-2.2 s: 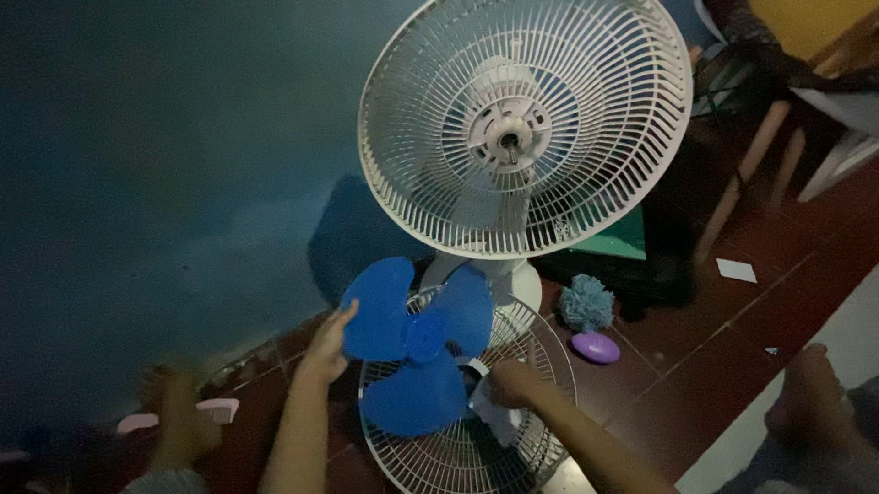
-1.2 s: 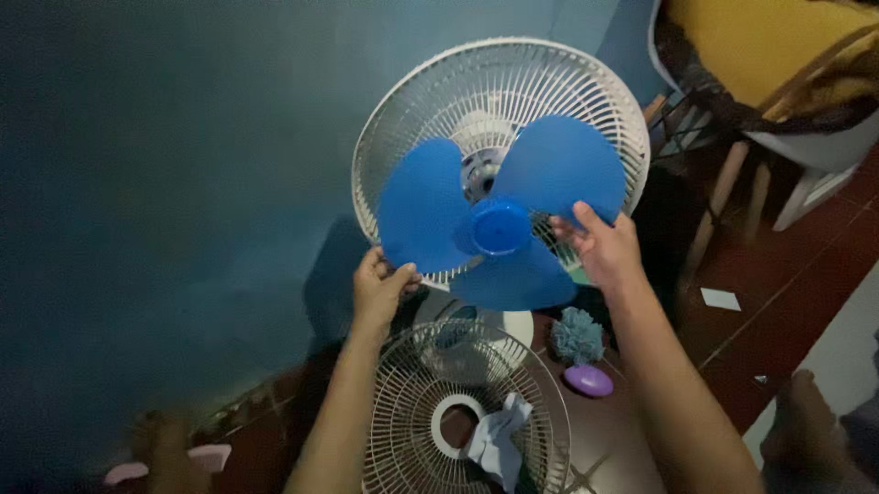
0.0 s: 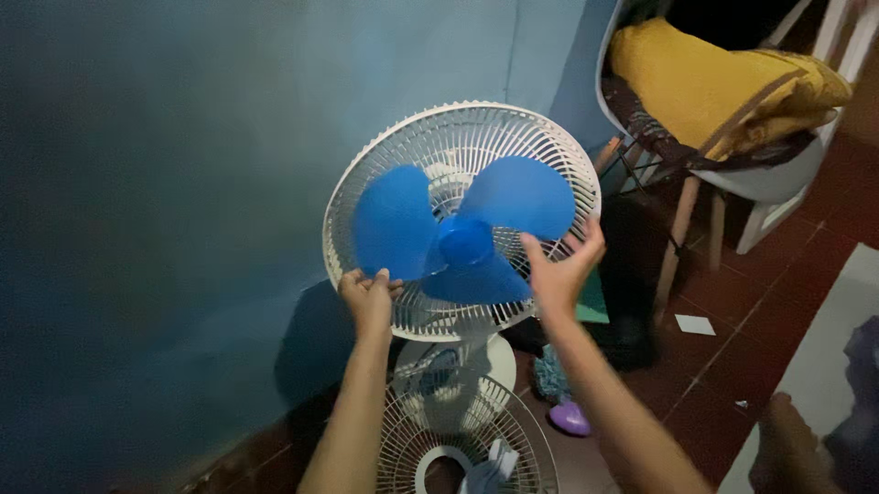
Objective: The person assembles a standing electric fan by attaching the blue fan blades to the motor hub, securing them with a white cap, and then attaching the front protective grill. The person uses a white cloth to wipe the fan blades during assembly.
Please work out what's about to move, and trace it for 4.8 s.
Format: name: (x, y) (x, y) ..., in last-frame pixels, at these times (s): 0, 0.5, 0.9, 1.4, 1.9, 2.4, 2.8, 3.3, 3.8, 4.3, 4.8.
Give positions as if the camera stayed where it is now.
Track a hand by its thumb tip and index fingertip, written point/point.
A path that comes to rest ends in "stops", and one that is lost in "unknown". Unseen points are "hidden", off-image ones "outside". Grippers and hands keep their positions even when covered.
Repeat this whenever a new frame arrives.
blue three-blade fan propeller: (466, 243) (466, 246) (456, 243) (463, 247) (463, 251) (460, 262) (458, 247) (447, 232) (447, 230) (456, 255) (464, 291)
left hand: (383, 271)/(365, 267) (384, 275)/(368, 270) (440, 276)/(419, 236) (454, 278)/(438, 233) (459, 282)/(437, 236) (459, 290)/(433, 250) (456, 282)/(432, 233) (442, 265)/(421, 217) (445, 268)/(419, 210) (455, 283)/(426, 237) (463, 305)/(443, 287)
right hand: (525, 237)/(582, 219) (485, 257)/(495, 255) (476, 251)/(490, 241) (478, 255)/(491, 247) (481, 258)/(493, 249) (479, 268)/(491, 257) (477, 251)/(489, 240) (461, 242)/(475, 219) (466, 237)/(463, 215) (476, 270)/(470, 241) (489, 312)/(485, 288)

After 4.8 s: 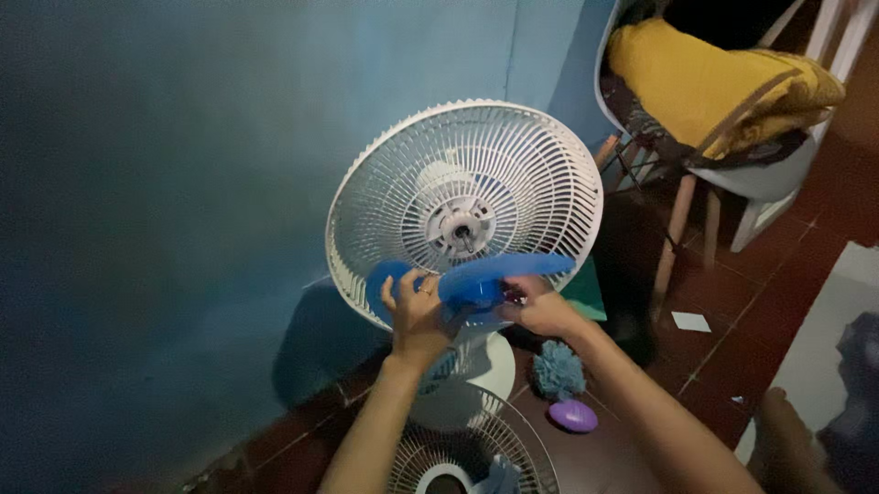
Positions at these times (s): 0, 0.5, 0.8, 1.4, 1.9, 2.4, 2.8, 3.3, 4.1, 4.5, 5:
blue three-blade fan propeller: (471, 291) (472, 256) (474, 257) (471, 256) (467, 250) (461, 244) (458, 239) stops
left hand: (471, 305)/(450, 287) (466, 265)/(438, 247) (465, 265)/(444, 241) (461, 268)/(444, 242) (457, 253)/(439, 227) (449, 246)/(423, 229) (449, 244)/(424, 229) (449, 240)/(424, 220) (454, 248)/(428, 216) (451, 247)/(430, 201) (450, 244)/(431, 205)
right hand: (496, 311)/(491, 288) (486, 264)/(482, 244) (489, 267)/(484, 245) (487, 264)/(481, 242) (483, 248)/(487, 222) (475, 245)/(479, 216) (471, 242)/(481, 220) (471, 241)/(490, 202) (480, 246)/(536, 176) (475, 244)/(525, 179) (473, 239)/(526, 174)

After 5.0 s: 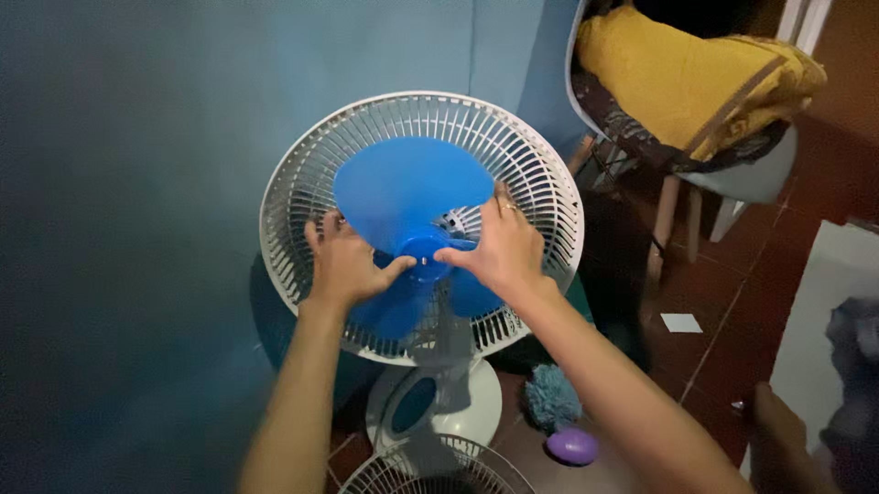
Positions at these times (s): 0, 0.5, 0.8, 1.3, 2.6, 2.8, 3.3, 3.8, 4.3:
left hand: (413, 266)/(389, 224) (416, 257)/(375, 211) (411, 261)/(380, 231) (406, 277)/(368, 251) (415, 296)/(423, 258) (418, 282)/(422, 256) (423, 277)/(424, 248) (416, 276)/(418, 248) (397, 305)/(404, 261)
right hand: (438, 260)/(491, 182) (440, 257)/(493, 189) (439, 254)/(492, 185) (447, 270)/(497, 203) (428, 262)/(442, 277) (427, 264)/(439, 277) (429, 263)/(437, 277) (427, 264)/(435, 276) (422, 270)/(432, 281)

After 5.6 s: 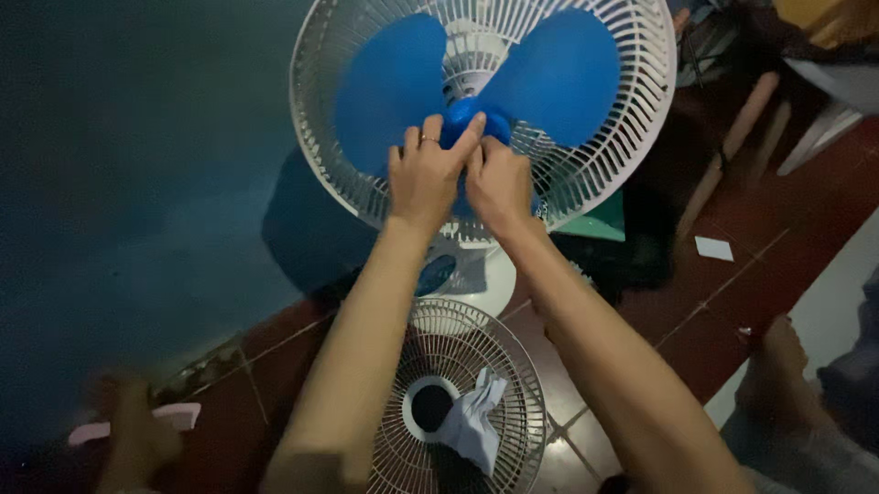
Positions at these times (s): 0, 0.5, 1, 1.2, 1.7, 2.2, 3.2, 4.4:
round white front fan grill: (435, 406) (435, 406) (434, 399) (434, 396) (412, 386) (336, 339) (368, 356) (352, 370)
white cloth: (471, 420) (471, 420) (471, 420) (471, 420) (481, 367) (436, 310) (494, 336) (494, 336)
small white blade cap: hidden hidden hidden hidden (463, 405) (463, 405) hidden (480, 143)
left hand: (461, 149)/(484, 114) (427, 322)/(450, 297) (428, 431)/(429, 377) (429, 431)/(428, 401) (402, 417)/(400, 375) (337, 372)/(332, 340) (384, 383)/(366, 359) (459, 260)/(445, 234)
right hand: (472, 136)/(475, 151) (454, 286)/(458, 277) (461, 446)/(429, 372) (458, 435)/(426, 371) (450, 381)/(438, 365) (451, 274)/(438, 267) (418, 350)/(410, 325) (467, 157)/(481, 135)

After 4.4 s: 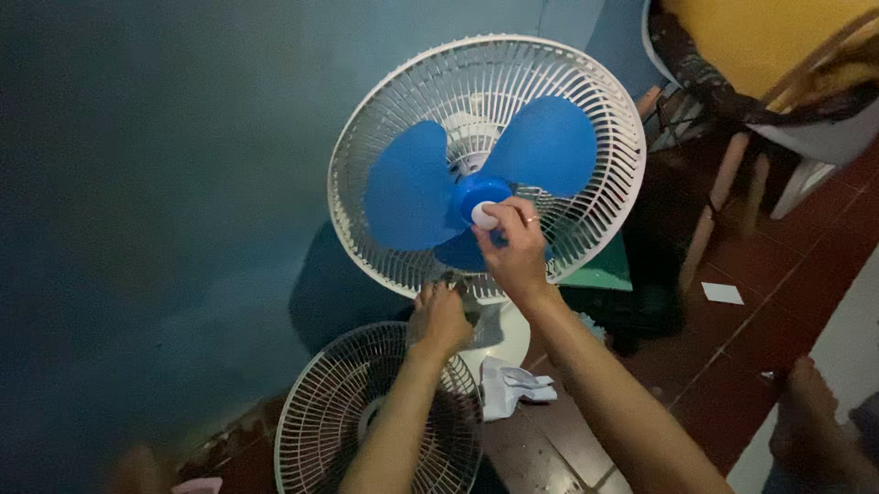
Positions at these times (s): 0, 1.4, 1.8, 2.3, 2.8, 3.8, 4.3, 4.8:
left hand: (472, 318)/(457, 294) (483, 234)/(486, 209) (495, 234)/(481, 213) (496, 239)/(503, 211) (498, 232)/(504, 216) (493, 230)/(498, 220) (485, 232)/(485, 212) (469, 257)/(476, 215)
right hand: (474, 226)/(485, 207) (502, 232)/(494, 199) (571, 184)/(600, 144) (584, 189)/(597, 182) (584, 190)/(598, 182) (583, 193)/(594, 187) stops

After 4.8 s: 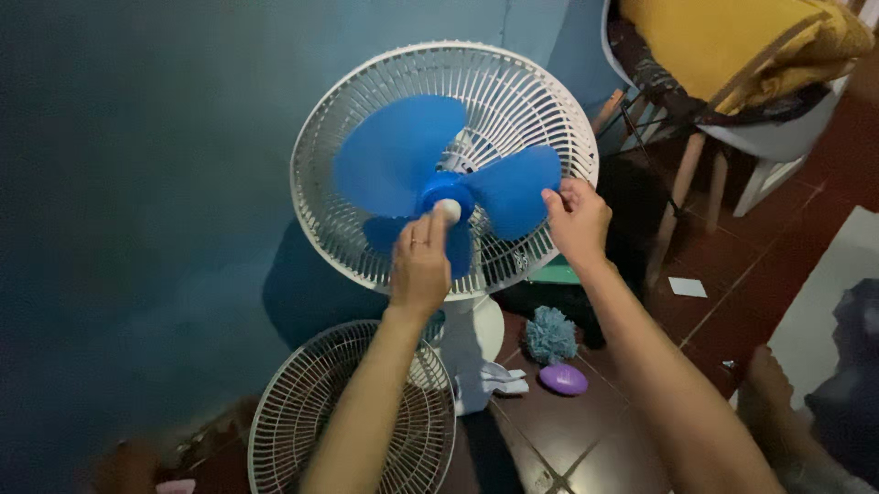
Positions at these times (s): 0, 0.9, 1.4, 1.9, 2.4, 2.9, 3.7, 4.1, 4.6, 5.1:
left hand: (439, 251)/(444, 211) (453, 234)/(466, 207) (449, 240)/(442, 210) (457, 233)/(441, 211) (452, 228)/(441, 206) (443, 231)/(443, 209) (445, 223)/(435, 215) (449, 226)/(456, 193) (451, 217)/(438, 208) (461, 206)/(427, 216)

